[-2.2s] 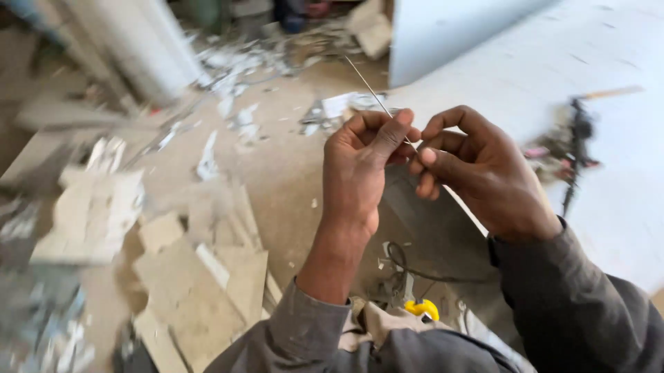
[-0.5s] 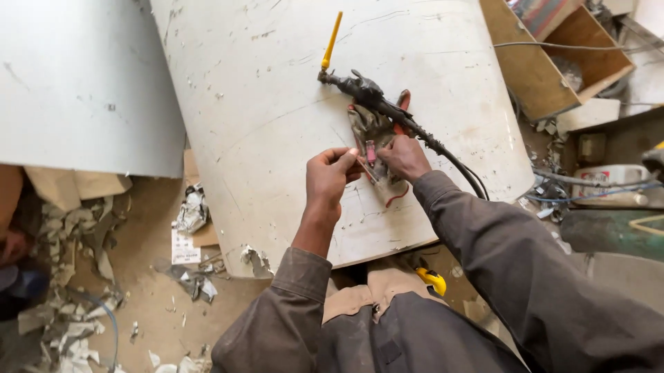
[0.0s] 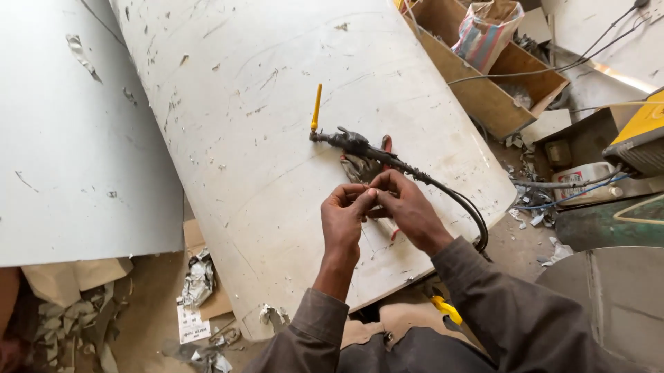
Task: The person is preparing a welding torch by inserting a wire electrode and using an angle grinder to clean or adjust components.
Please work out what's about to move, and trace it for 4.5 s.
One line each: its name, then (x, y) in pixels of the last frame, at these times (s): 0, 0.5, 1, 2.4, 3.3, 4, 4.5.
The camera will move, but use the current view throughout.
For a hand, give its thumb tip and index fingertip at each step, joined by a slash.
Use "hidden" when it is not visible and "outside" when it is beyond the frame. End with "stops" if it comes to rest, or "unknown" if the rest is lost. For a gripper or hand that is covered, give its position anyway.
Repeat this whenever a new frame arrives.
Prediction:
thin wire electrode: (369, 196) (365, 181) (335, 195) (355, 221) (367, 235) (368, 232) (344, 220)
left hand: (376, 190)/(369, 187) (368, 189)/(366, 185) (323, 192)/(327, 188) (344, 209)/(348, 202) (366, 223)/(365, 222) (367, 227)/(369, 220) (337, 211)/(340, 205)
right hand: (368, 190)/(368, 186) (377, 193)/(370, 185) (376, 227)/(365, 218) (369, 245)/(360, 238) (369, 243)/(356, 243) (373, 238)/(368, 247) (380, 197)/(381, 210)

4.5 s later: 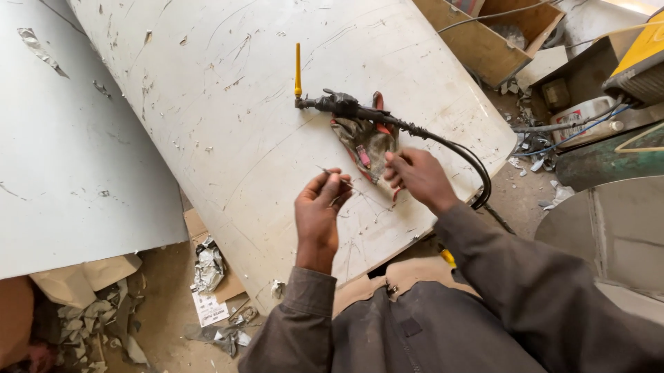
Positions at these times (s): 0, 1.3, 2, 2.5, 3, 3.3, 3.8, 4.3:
thin wire electrode: (344, 183) (308, 157) (329, 135) (382, 106) (395, 92) (391, 95) (384, 102) (364, 138)
pink ceramic torch nozzle: (364, 159) (367, 107) (330, 123) (301, 128) (317, 140) (323, 136) (333, 130) (335, 135)
left hand: (336, 175)/(338, 168) (287, 165)/(290, 163) (325, 127)/(325, 132) (298, 135)/(299, 126) (327, 151)/(321, 132) (333, 146)/(329, 126) (322, 134)/(327, 133) (338, 138)/(327, 126)
right hand: (380, 155)/(382, 169) (371, 103)/(363, 105) (349, 138)/(350, 131) (401, 90)/(389, 96) (432, 58)/(409, 76) (419, 64)/(398, 84) (395, 91)/(388, 89) (373, 141)/(370, 130)

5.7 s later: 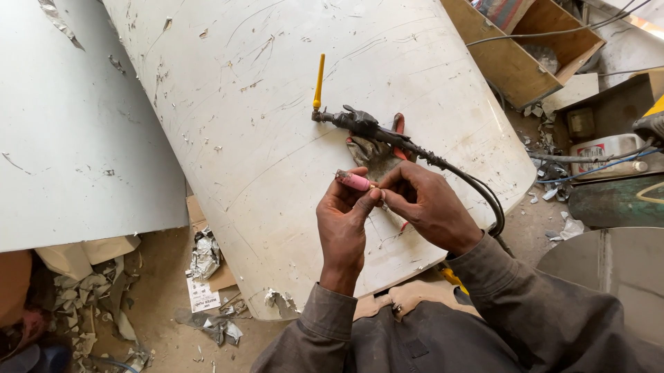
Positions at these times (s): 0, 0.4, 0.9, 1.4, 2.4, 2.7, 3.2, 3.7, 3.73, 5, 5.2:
thin wire electrode: (381, 191) (378, 189) (375, 189) (375, 190) (376, 192) (373, 199) (337, 177) (444, 137) (452, 144) hidden hidden
pink ceramic torch nozzle: (354, 181) (351, 181) (347, 182) (348, 180) (354, 184) (337, 188) (315, 204) (404, 166) (413, 169) (442, 185) (441, 187)
black welding torch with yellow cap: (360, 122) (360, 122) (360, 122) (360, 122) (360, 122) (360, 122) (368, 112) (562, 183) (569, 192) (502, 232) (501, 235)
left hand: (380, 189)/(365, 170) (375, 188)/(364, 175) (369, 185)/(361, 178) (370, 188)/(351, 168) (358, 183)/(363, 175) (331, 188)/(342, 180) (310, 207)/(309, 204) (391, 167)/(391, 165) (401, 168)/(400, 166) (444, 185)/(440, 180) (447, 187)/(443, 183)
right hand: (378, 189)/(378, 185) (376, 189)/(378, 185) (375, 192)/(374, 190) (377, 188)/(377, 188) (376, 194)/(377, 191) (375, 150)/(373, 161) (373, 129)/(378, 105) (573, 204)/(582, 159) (577, 213)/(589, 167) (507, 260)/(519, 203) (503, 262)/(513, 205)

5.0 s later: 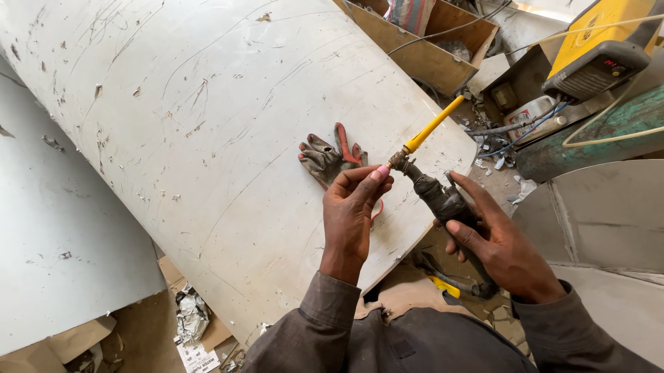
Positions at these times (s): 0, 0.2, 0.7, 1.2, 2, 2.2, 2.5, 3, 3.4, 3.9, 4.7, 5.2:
pink ceramic torch nozzle: (380, 173) (379, 175) (374, 180) (405, 168) (515, 196) (579, 214) (653, 240) outside outside outside (636, 298) (633, 308)
black welding torch with yellow cap: (441, 200) (441, 202) (442, 205) (481, 202) (611, 254) outside outside outside outside outside outside outside
left hand: (381, 172)/(377, 169) (383, 173)/(380, 171) (390, 175)/(382, 173) (417, 178)/(408, 157) (517, 196)/(494, 183) (591, 215)/(571, 222) outside/(634, 256) outside/(646, 262) outside outside (645, 308)/(637, 302) (641, 318)/(634, 312)
right hand: (452, 223)/(449, 172) (449, 225)/(445, 175) (447, 228)/(445, 177) (476, 229)/(476, 175) (589, 275)/(593, 212) (644, 296)/(642, 236) outside outside outside outside outside outside

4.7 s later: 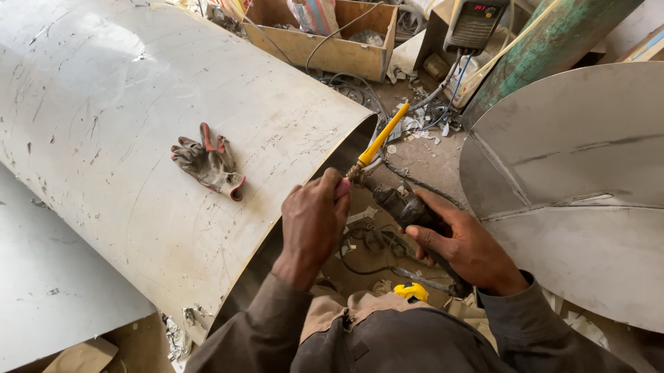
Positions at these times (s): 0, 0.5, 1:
pink ceramic torch nozzle: (341, 189) (338, 197) (346, 201)
left hand: (349, 194)/(346, 192) (348, 204)/(341, 201) (355, 207)/(344, 206)

